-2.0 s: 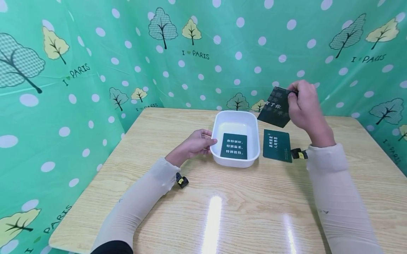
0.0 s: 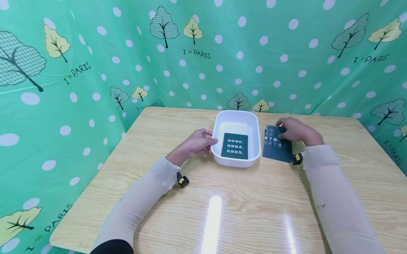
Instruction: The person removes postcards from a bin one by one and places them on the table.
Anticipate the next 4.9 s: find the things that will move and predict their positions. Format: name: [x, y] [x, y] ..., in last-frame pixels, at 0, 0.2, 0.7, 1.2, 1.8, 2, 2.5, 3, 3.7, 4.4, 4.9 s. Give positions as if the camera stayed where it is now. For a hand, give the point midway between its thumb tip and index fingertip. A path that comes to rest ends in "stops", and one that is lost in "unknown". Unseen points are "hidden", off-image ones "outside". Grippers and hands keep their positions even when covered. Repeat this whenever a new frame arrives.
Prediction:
right hand: [277, 131] [276, 132] [275, 134] [273, 129] [260, 116] [255, 116] [243, 123] [233, 132] [231, 142] stops

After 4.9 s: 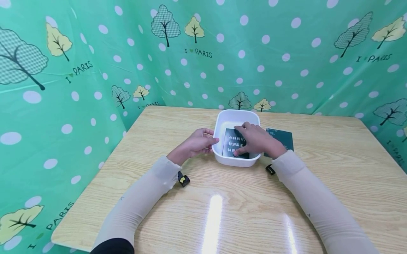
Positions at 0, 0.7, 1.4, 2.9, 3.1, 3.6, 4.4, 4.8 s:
dark green postcard with three white text lines: [237, 144] [236, 141] [239, 136] [280, 112] [281, 116] [288, 128] [281, 141] [280, 142]
right hand: [232, 140] [235, 128] [242, 117] [292, 92] [293, 96] [295, 107] [277, 126] [276, 130]

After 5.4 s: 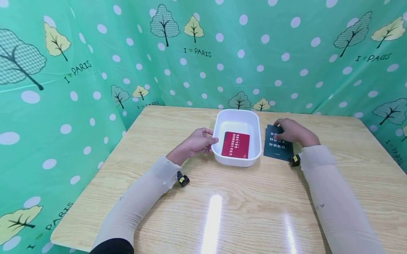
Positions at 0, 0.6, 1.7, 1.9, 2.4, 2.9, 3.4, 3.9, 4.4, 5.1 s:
right hand: [273, 131] [272, 133] [262, 119] [257, 118] [242, 124] [235, 133] [233, 141] [234, 144] [233, 142] [234, 134]

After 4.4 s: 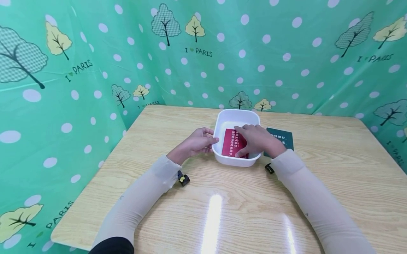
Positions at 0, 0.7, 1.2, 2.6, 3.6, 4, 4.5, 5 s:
red postcard: [236, 144] [236, 141] [235, 140] [258, 118] [284, 116] [283, 126] [282, 136] [280, 141]
right hand: [233, 142] [234, 134] [235, 127] [266, 99] [297, 96] [292, 106] [286, 118] [277, 129]

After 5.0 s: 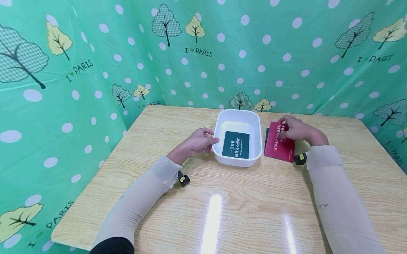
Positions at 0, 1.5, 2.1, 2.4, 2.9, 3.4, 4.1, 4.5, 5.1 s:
right hand: [277, 130] [274, 135] [268, 124] [262, 117] [250, 119] [240, 126] [235, 137] [234, 142] [234, 143]

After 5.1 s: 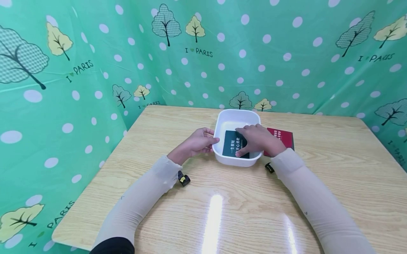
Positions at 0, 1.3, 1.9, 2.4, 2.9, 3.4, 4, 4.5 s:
dark green postcard with two large text lines: [236, 145] [237, 140] [240, 133] [248, 119] [267, 108] [285, 110] [288, 124] [283, 136]
right hand: [234, 143] [237, 125] [244, 114] [255, 102] [280, 91] [300, 90] [297, 104] [288, 118]

